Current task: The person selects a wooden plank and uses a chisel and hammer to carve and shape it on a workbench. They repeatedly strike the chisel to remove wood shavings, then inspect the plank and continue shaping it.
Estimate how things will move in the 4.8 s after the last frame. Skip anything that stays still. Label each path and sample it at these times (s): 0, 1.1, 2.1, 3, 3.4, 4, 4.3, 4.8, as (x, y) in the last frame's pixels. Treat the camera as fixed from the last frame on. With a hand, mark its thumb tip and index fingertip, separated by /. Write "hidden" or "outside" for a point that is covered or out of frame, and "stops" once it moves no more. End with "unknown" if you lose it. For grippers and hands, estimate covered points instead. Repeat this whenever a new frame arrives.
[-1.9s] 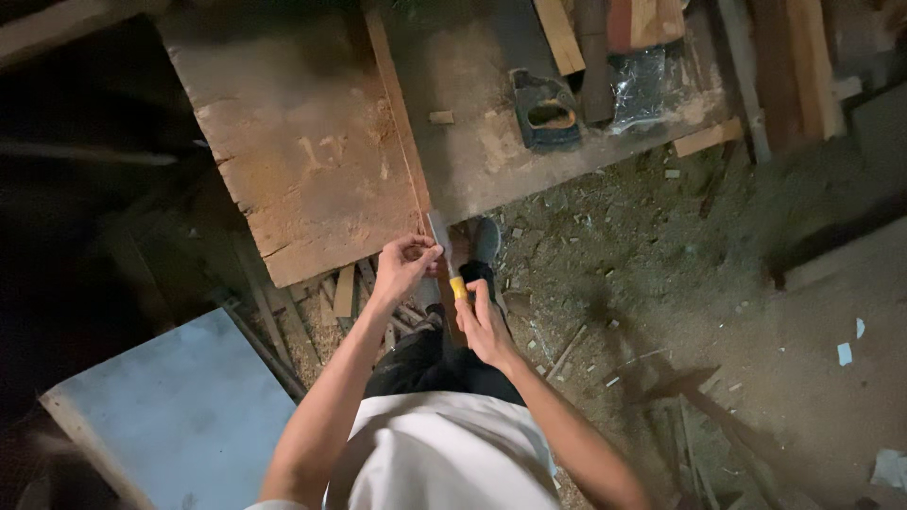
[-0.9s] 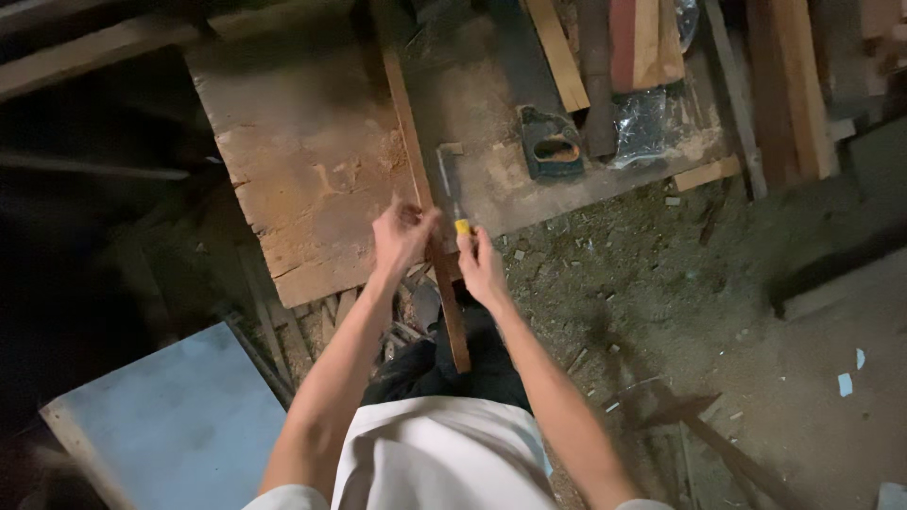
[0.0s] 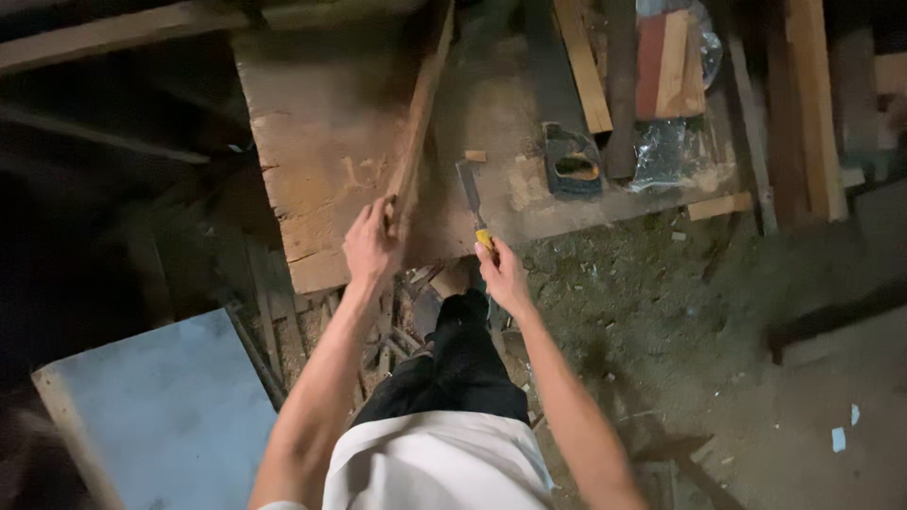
long wooden plank: (415, 135) (435, 200) (453, 207) (461, 192) (450, 197) (450, 200) (448, 200) (442, 204)
yellow-handled chisel: (478, 220) (513, 208) (528, 185) (540, 157) (524, 173) (517, 171) (512, 174) (505, 175)
left hand: (393, 222)/(388, 199) (406, 225)/(415, 198) (454, 221)/(446, 210) (461, 173)/(462, 178) (458, 220)/(450, 196) (456, 212)/(453, 207) stops
right hand: (477, 245)/(478, 255) (527, 227)/(533, 212) (547, 188)/(555, 177) (560, 163)/(575, 157) (541, 176)/(550, 161) (532, 175)/(537, 159) (527, 179)/(540, 166) (521, 180)/(532, 167)

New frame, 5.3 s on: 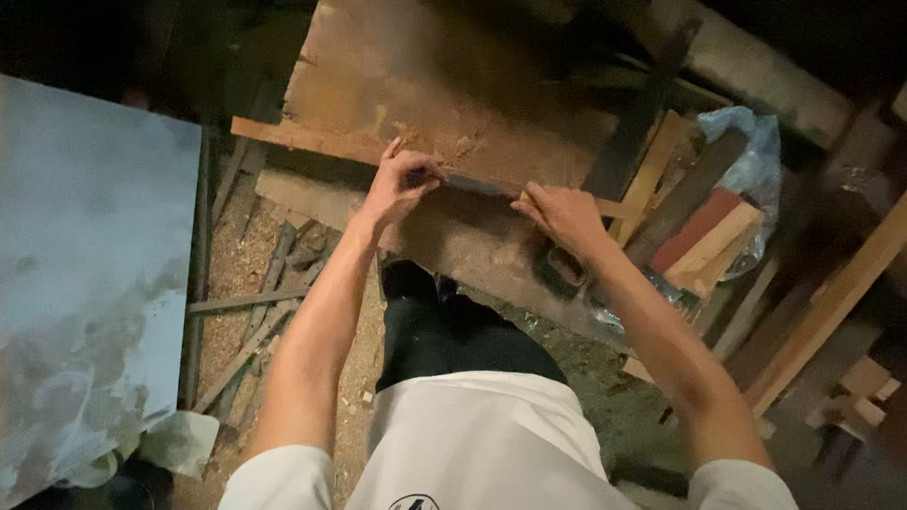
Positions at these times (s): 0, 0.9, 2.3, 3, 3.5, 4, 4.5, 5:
long wooden plank: (437, 167) (432, 176) (423, 171) (477, 175) (523, 156) stops
yellow-handled chisel: (506, 191) (506, 196) (506, 201) (582, 220) (603, 206) stops
claw hammer with dark handle: hidden hidden (905, 464) (905, 464) (905, 464) (905, 464) outside outside
left hand: (436, 184)/(438, 169) (398, 178)/(395, 158) (520, 217)/(530, 193) (624, 253)/(643, 227) (884, 348)/(896, 346) outside (899, 380)/(862, 359) outside
right hand: (514, 206)/(533, 200) (516, 211)/(536, 201) (575, 271)/(593, 259) (625, 265)/(646, 247) (836, 410)/(845, 407) (820, 388)/(857, 383) (845, 393)/(820, 395) (849, 419)/(839, 408)

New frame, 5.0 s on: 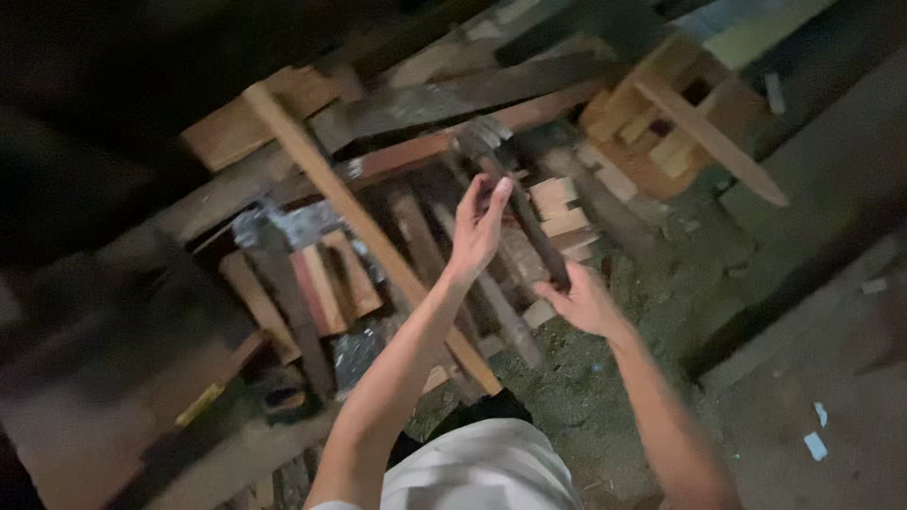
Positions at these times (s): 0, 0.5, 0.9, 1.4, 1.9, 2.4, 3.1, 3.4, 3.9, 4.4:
long wooden plank: (163, 432) (163, 432) (164, 447) (192, 425) (175, 433) (186, 425) (185, 433) (161, 429) outside outside
yellow-handled chisel: (181, 419) (181, 419) (187, 423) (221, 396) (208, 398) (207, 397) (215, 398) (172, 410) outside outside
claw hammer with dark handle: (522, 210) (105, 489) outside outside outside outside outside outside outside outside
left hand: (505, 185)/(508, 182) (216, 354)/(243, 349) (235, 410)/(204, 382) (249, 378)/(241, 361) (241, 385)/(225, 367) (241, 387)/(225, 369) (238, 389)/(229, 368) (198, 389)/(185, 379) outside outside
right hand: (539, 288)/(546, 277) (228, 348)/(231, 314) (243, 368)/(255, 378) (261, 376)/(276, 382) (258, 368)/(272, 373) (281, 359)/(289, 371) (271, 360)/(282, 368) (219, 374)/(254, 352) outside outside

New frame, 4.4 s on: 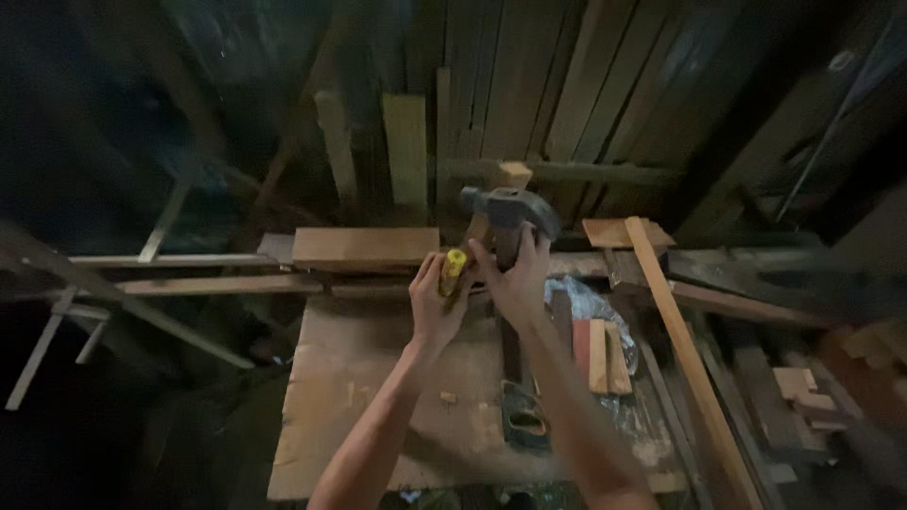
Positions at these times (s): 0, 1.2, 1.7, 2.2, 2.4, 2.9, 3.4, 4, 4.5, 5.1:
long wooden plank: (471, 255) (432, 287) (426, 290) (414, 287) (408, 286) (402, 291) (394, 292) (391, 291) (390, 283) (388, 270)
yellow-handled chisel: (446, 283) (411, 280) (402, 282) (391, 285) (384, 284) (380, 292) (376, 299) stops
claw hammer with dark handle: (507, 276) (549, 234) (537, 237) (531, 242) (530, 242) (520, 252) (512, 255) stops
left hand: (467, 273)/(455, 260) (428, 249)/(414, 249) (414, 249)/(404, 249) (402, 247)/(390, 249) (399, 245)/(385, 251) (394, 246)/(382, 252) (393, 251)/(382, 246) (391, 254)/(377, 255) (396, 253)/(381, 259) (393, 253)/(376, 269)
right hand: (472, 244)/(513, 217) (445, 232)/(439, 176) (445, 227)/(437, 196) (464, 231)/(447, 198) (454, 244)/(449, 208) (417, 258)/(403, 209) (407, 266)/(390, 215) (409, 262)/(407, 226) (419, 261)/(394, 215) (415, 267)/(396, 207)

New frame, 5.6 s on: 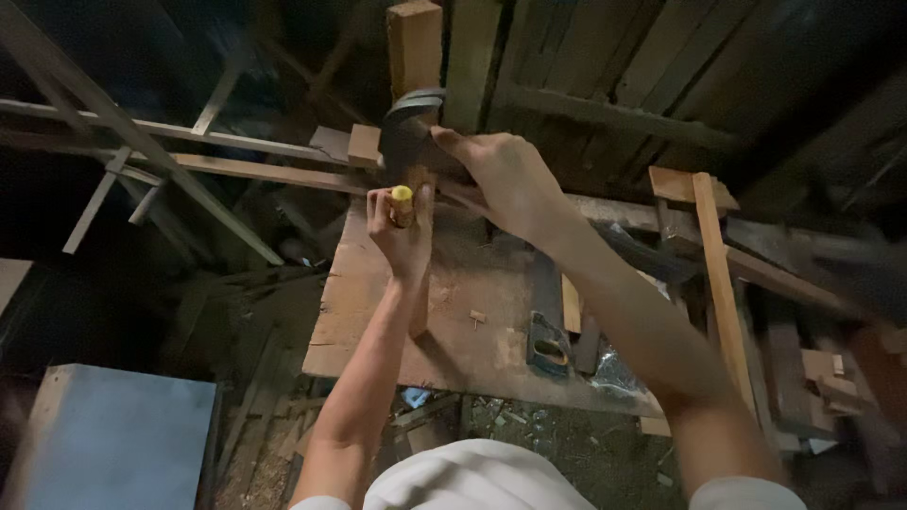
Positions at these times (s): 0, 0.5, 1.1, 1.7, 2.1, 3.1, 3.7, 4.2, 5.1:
long wooden plank: (419, 181) (414, 175) (416, 176) (412, 176) (417, 173) (465, 220) (473, 217) (511, 221) (560, 262)
yellow-handled chisel: (404, 218) (399, 217) (402, 223) (403, 222) (406, 220) (421, 250) (399, 269) (400, 258) (452, 293)
claw hammer with dark handle: (539, 195) (536, 193) (538, 209) (520, 202) (499, 184) (502, 236) (507, 238) (542, 242) (564, 309)
left hand: (422, 186)/(403, 196) (412, 185)/(398, 196) (415, 191)/(405, 192) (413, 201)/(399, 190) (409, 210)/(405, 184) (442, 216)/(429, 238) (403, 226)/(403, 253) (386, 219)/(388, 242) (485, 299)/(479, 285)
right hand: (450, 189)/(433, 130) (437, 190)/(424, 143) (435, 203)/(430, 154) (480, 159)/(479, 149) (445, 129)/(460, 117) (459, 202)/(475, 188) (469, 202)/(509, 178) (523, 199)/(537, 187) (588, 252)/(585, 278)

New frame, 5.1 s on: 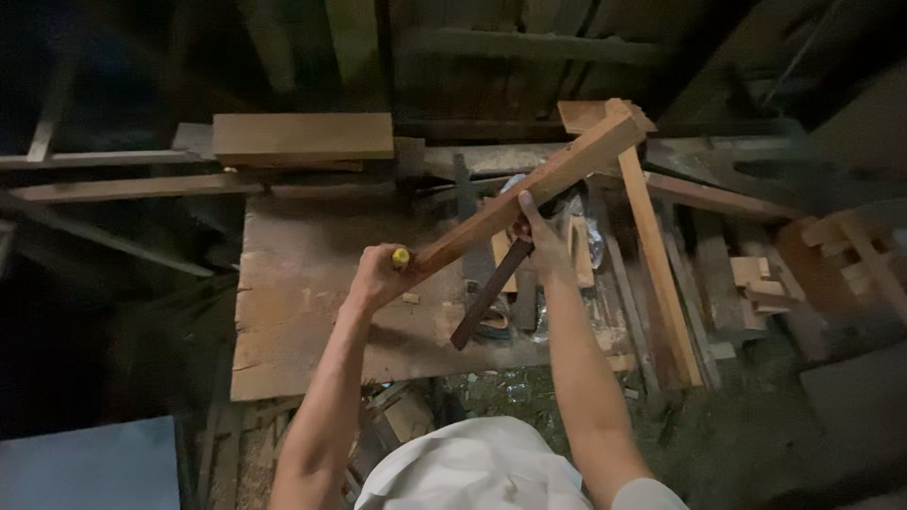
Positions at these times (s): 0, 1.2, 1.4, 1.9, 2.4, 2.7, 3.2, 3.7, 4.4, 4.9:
long wooden plank: (496, 215) (431, 294) (436, 294) (441, 296) (441, 297) (439, 298) (433, 296) (427, 290) (434, 302) (431, 295)
yellow-handled chisel: (388, 269) (378, 295) (379, 298) (308, 285) (261, 317) (253, 326) (220, 325) (315, 291) (363, 279) (356, 314)
claw hammer with dark handle: (507, 262) (465, 293) (465, 296) (473, 301) (472, 300) (472, 302) (464, 300) (459, 300) (487, 312) (466, 280)
thin wood sliver: hidden hidden hidden (331, 302) (291, 304) (284, 313) (248, 305) (328, 291) (381, 273) (367, 282)
left hand: (424, 269)/(416, 255) (405, 302)/(408, 295) (402, 304)/(406, 296) (322, 279)/(317, 293) (284, 296)/(272, 320) (276, 307)/(262, 332) (240, 303)/(238, 309) (339, 307)/(338, 294) (377, 297)/(386, 282) (380, 335)/(380, 317)
right hand: (523, 199)/(524, 226) (452, 295)/(449, 272) (453, 296)/(449, 273) (456, 302)/(449, 279) (457, 302)/(449, 282) (457, 306)/(451, 283) (446, 295)/(443, 279) (416, 294)/(433, 291) (458, 305)/(467, 294) (417, 278)/(416, 260)

